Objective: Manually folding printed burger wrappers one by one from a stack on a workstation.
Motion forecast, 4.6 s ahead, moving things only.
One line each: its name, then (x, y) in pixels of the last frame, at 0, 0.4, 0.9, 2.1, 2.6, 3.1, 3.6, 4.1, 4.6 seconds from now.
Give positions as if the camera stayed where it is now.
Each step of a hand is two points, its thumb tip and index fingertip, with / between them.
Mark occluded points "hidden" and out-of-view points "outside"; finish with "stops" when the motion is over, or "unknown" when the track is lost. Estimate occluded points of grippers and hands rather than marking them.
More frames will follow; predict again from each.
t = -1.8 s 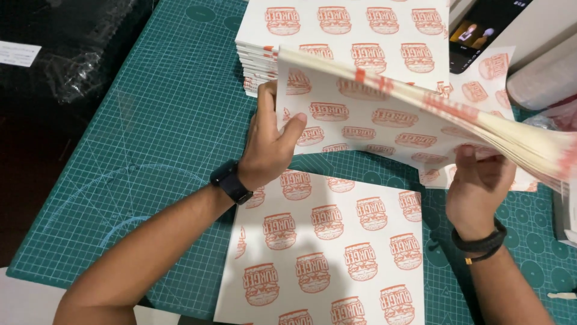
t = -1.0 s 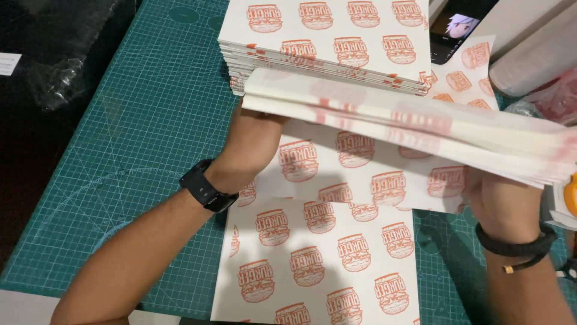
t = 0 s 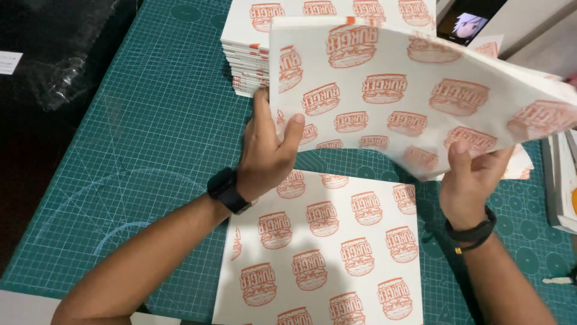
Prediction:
bundle of printed burger wrappers: (401, 95) (395, 95) (381, 11) outside outside outside (343, 1) (344, 1) outside
left hand: (295, 115)/(285, 92) (291, 111)/(285, 97) outside (245, 53)/(222, 12) (243, 50)/(234, 27) (249, 56)/(236, 33) (244, 54)/(236, 30) (252, 57)/(238, 28) (243, 45)/(230, 29)
right hand: (462, 142)/(498, 116) (461, 143)/(483, 117) outside (426, 9)/(427, 4) outside/(448, 19) (396, 100)/(449, 35) (408, 89)/(448, 46) (408, 87)/(446, 47) (404, 81)/(445, 44)

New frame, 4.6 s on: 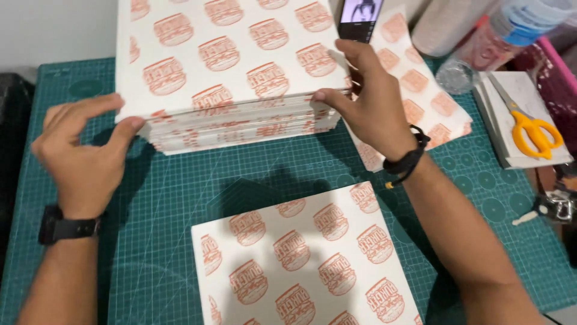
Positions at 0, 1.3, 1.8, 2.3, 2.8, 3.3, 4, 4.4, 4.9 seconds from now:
bundle of printed burger wrappers: (230, 41) (239, 40) (255, 48) stops
left hand: (142, 114)/(120, 105) (135, 114)/(124, 111) (95, 114)/(98, 95) (195, 231)/(200, 182) (343, 210)/(342, 189) (335, 206)/(334, 201) (324, 208)/(330, 210) (329, 208)/(333, 214) (331, 211)/(336, 217)
right hand: (315, 94)/(338, 47) (318, 90)/(326, 60) (443, 48)/(450, 22) (382, 194)/(380, 178) (372, 209)/(373, 193) (379, 217)/(378, 211) (369, 214)/(379, 190) (371, 207)/(381, 177) (371, 206)/(379, 180)

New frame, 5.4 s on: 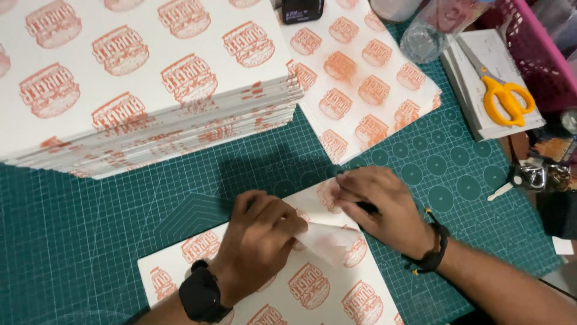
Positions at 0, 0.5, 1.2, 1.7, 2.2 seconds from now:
right hand: (338, 208)/(343, 182) (339, 206)/(342, 180) (349, 217)/(350, 202) (347, 214)/(346, 203) (344, 209)/(344, 191)

